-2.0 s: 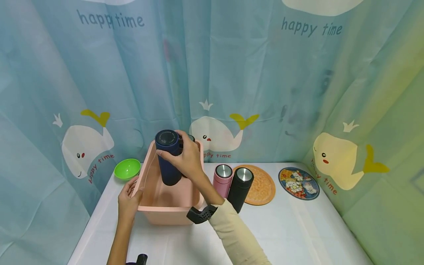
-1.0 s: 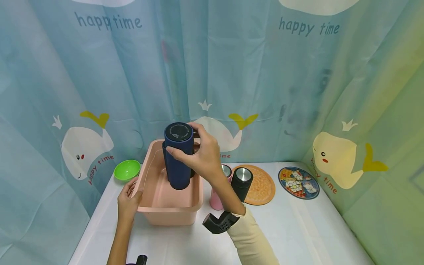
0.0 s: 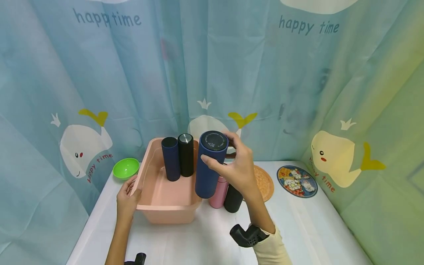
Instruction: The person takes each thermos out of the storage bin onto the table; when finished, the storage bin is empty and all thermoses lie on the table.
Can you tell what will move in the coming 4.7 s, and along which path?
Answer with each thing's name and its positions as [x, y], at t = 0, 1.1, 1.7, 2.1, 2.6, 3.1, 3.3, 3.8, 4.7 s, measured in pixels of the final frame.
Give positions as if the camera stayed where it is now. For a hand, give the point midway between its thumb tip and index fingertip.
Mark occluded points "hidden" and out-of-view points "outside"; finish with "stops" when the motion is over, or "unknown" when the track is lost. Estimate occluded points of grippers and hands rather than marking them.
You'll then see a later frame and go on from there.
navy thermos with printed lid: [210, 164] [223, 185] [223, 194] [222, 195] stops
right hand: [219, 147] [233, 169] [233, 181] [232, 184] [231, 186] stops

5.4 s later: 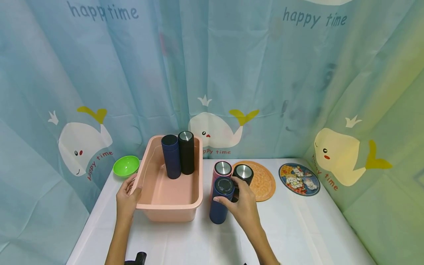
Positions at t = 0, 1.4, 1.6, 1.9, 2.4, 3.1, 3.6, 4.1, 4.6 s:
right hand: [231, 188] [224, 164] [215, 161] [202, 157] [192, 156] [194, 150] [195, 141] [196, 138] [195, 137]

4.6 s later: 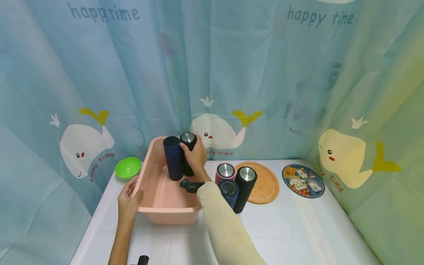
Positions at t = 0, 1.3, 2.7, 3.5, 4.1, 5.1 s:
black thermos with steel lid: [189, 154] [190, 155] [189, 143] [194, 124] [213, 114] [266, 147]
right hand: [197, 139] [198, 142] [198, 124] [205, 98] [225, 83] [283, 112]

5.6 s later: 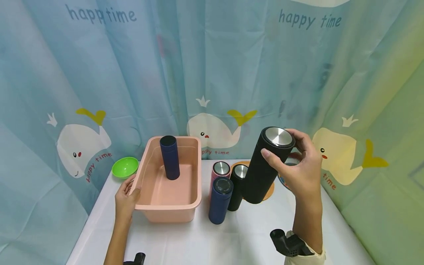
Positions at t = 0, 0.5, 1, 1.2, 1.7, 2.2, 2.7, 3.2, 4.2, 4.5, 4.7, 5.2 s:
black thermos with steel lid: [267, 165] [260, 187] [251, 201] [247, 204] [241, 204] stops
right hand: [283, 142] [274, 169] [266, 187] [261, 191] [254, 194] [251, 193] [251, 193] [251, 193] [251, 192] [252, 190] [254, 186] [252, 172]

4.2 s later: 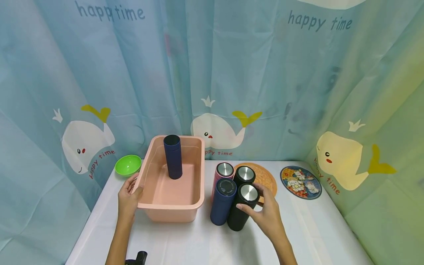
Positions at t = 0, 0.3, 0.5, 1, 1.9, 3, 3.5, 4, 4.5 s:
right hand: [254, 194] [256, 193] [258, 188] [257, 174] [213, 157] [184, 157] [182, 147] stops

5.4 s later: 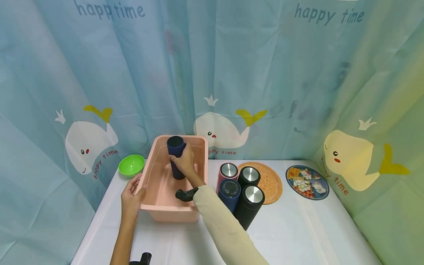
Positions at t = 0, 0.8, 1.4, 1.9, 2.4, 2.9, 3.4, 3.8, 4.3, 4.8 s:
navy thermos with plain dark lid: [177, 158] [176, 154] [176, 148] [176, 142] [178, 143] [187, 156] [201, 176] [213, 195] [229, 216] [233, 225]
right hand: [185, 149] [184, 144] [184, 136] [185, 129] [187, 127] [197, 137] [210, 159] [221, 180] [237, 204] [241, 217]

